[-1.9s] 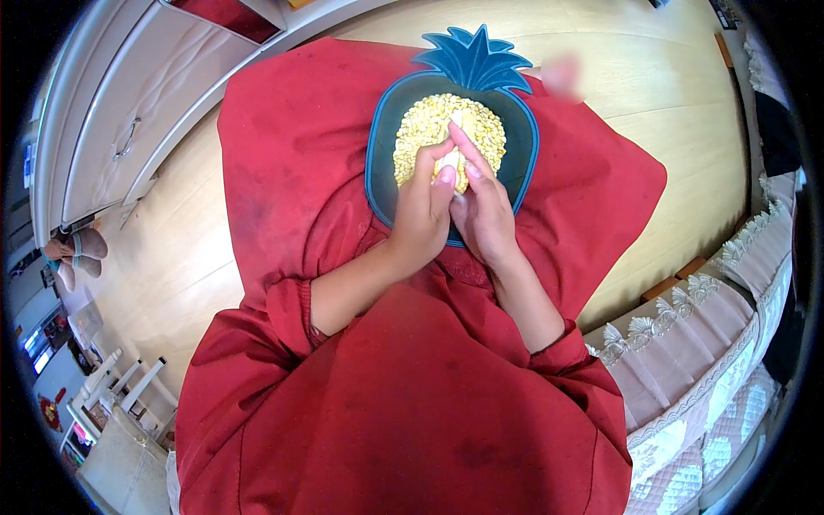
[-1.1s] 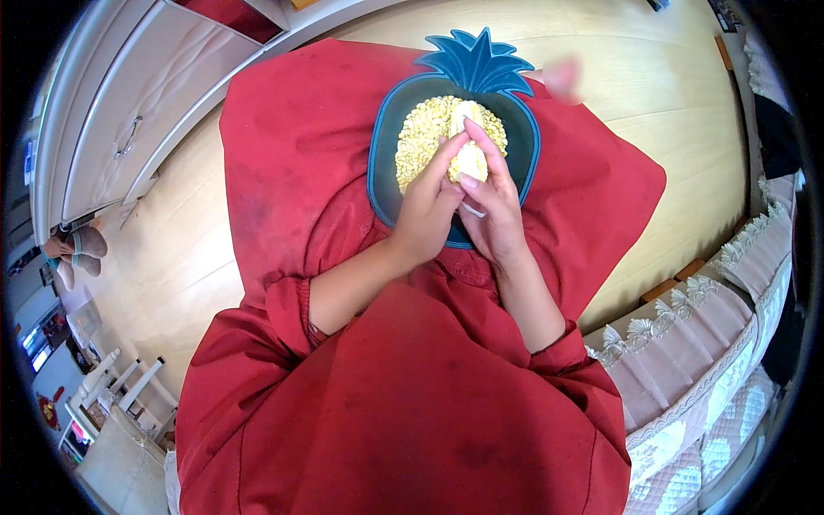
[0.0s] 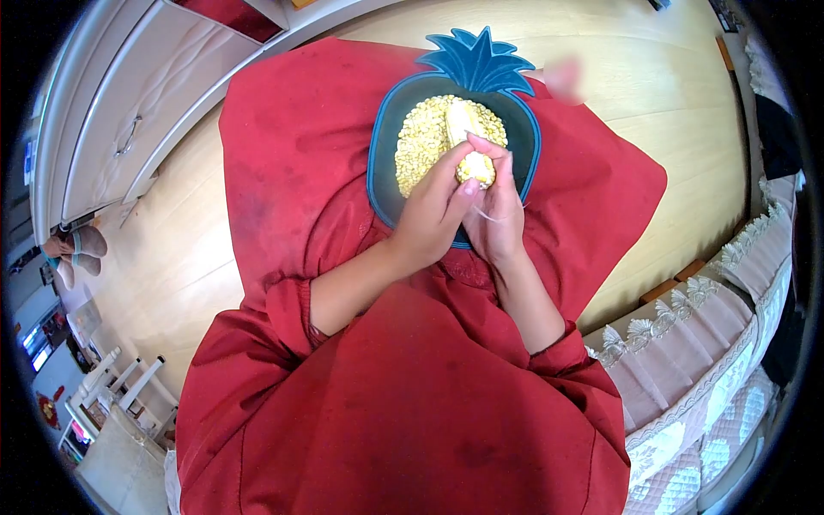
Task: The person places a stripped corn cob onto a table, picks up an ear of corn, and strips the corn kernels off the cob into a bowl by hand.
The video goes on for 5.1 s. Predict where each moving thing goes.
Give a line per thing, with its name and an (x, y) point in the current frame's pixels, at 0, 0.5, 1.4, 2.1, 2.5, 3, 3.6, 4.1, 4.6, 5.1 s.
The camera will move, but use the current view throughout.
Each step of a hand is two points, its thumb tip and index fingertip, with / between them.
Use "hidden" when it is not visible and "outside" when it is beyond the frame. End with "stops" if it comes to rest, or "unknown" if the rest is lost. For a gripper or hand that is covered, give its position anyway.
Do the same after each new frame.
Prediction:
partly shelled ear of corn: (467, 144) (467, 143) (467, 142) (469, 144) (468, 144) (468, 143) (471, 148) (451, 155) (438, 150) (434, 153)
left hand: (470, 183)/(470, 148) (459, 168)/(466, 153) (456, 169)/(463, 154) (470, 185)/(465, 150) (471, 180)/(464, 152) (472, 180)/(468, 138) (454, 166)/(450, 122) (440, 162)/(437, 125) (425, 144)/(444, 129) (419, 147)/(449, 140)
right hand: (508, 157)/(474, 139) (489, 165)/(465, 143) (483, 162)/(463, 143) (498, 159)/(470, 136) (494, 161)/(468, 139) (496, 156)/(472, 133) (488, 171)/(493, 118) (482, 168)/(471, 123) (459, 163)/(462, 125) (449, 170)/(454, 135)

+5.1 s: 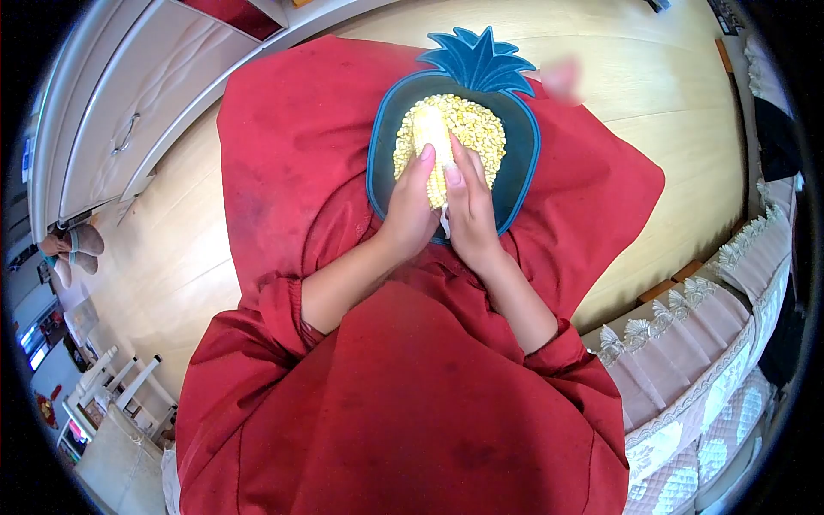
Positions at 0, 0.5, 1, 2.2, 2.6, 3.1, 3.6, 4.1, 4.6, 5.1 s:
partly shelled ear of corn: (433, 152) (434, 151) (438, 150) (447, 155) (447, 155) (449, 155) (451, 153) (453, 153) (455, 156) (457, 159)
left hand: (418, 146)/(448, 139) (418, 146)/(446, 137) (424, 149)/(444, 136) (433, 151)/(452, 139) (433, 151)/(453, 141) (436, 151)/(454, 155) (440, 155)/(453, 159) (442, 157)/(452, 156) (448, 161)/(453, 160) (449, 162)/(454, 162)
right hand: (448, 169)/(452, 134) (450, 166)/(449, 135) (456, 161)/(448, 135) (470, 157)/(453, 140) (475, 157)/(452, 142) (473, 158)/(450, 144) (470, 158)/(450, 144) (470, 159)/(449, 143) (476, 159)/(450, 146) (480, 161)/(452, 150)

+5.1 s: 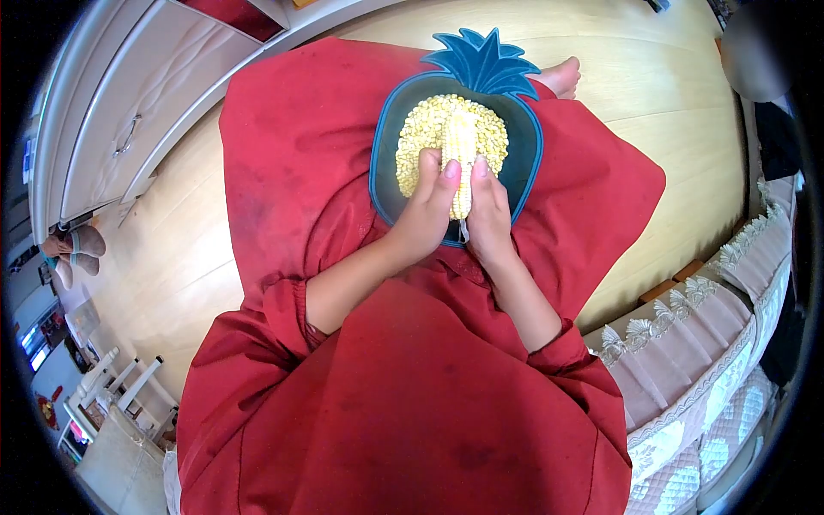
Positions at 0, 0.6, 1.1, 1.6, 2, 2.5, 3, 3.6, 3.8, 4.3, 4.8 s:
partly shelled ear of corn: (460, 160) (465, 164) (465, 165) (468, 167) (471, 170) (474, 171) (477, 173) (478, 174) (478, 176) (481, 178) (482, 181)
left hand: (451, 163)/(456, 163) (457, 171)/(460, 167) (460, 173)/(459, 168) (461, 174)/(464, 167) (467, 177)/(468, 162) (472, 178)/(471, 161) (476, 181)/(475, 159) (479, 182)/(475, 162) (476, 183)/(474, 162) (480, 187)/(475, 162) (481, 194)/(476, 165)
right hand: (482, 162)/(454, 151) (483, 160)/(454, 157) (482, 160)/(451, 159) (494, 157)/(453, 153) (497, 157)/(455, 152) (505, 154)/(462, 150) (516, 155)/(465, 148) (509, 150)/(464, 147) (514, 152)/(471, 144) (527, 149)/(468, 149) (522, 155)/(471, 150)

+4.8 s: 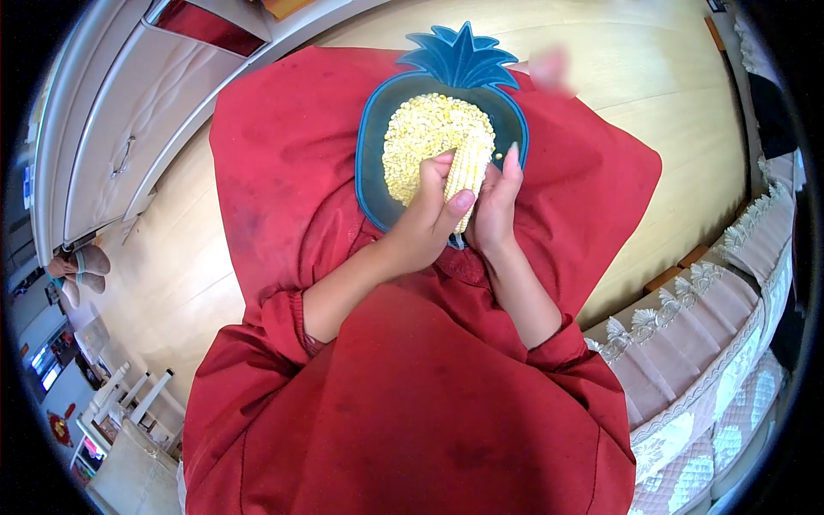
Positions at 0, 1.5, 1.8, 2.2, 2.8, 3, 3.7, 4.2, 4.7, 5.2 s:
partly shelled ear of corn: (467, 179) (423, 157) (428, 167) (447, 149) (431, 157) (430, 158) (425, 166) (405, 172) stops
left hand: (466, 192)/(460, 163) (428, 155)/(437, 148) (441, 167)/(437, 156) (462, 143)/(452, 158) (440, 146)/(441, 155) (430, 140)/(437, 154) (408, 135)/(441, 150) (379, 143)/(432, 154) (383, 135)/(424, 141) (373, 142)/(418, 140)
right hand: (507, 149)/(455, 148) (462, 175)/(468, 122) (622, 69)/(615, 52) (621, 23)/(619, 13) (608, 40)/(607, 37) (618, 45)/(618, 43) (576, 37)/(574, 34) (442, 188)/(436, 165) (425, 180)/(424, 137) (428, 184)/(419, 146)

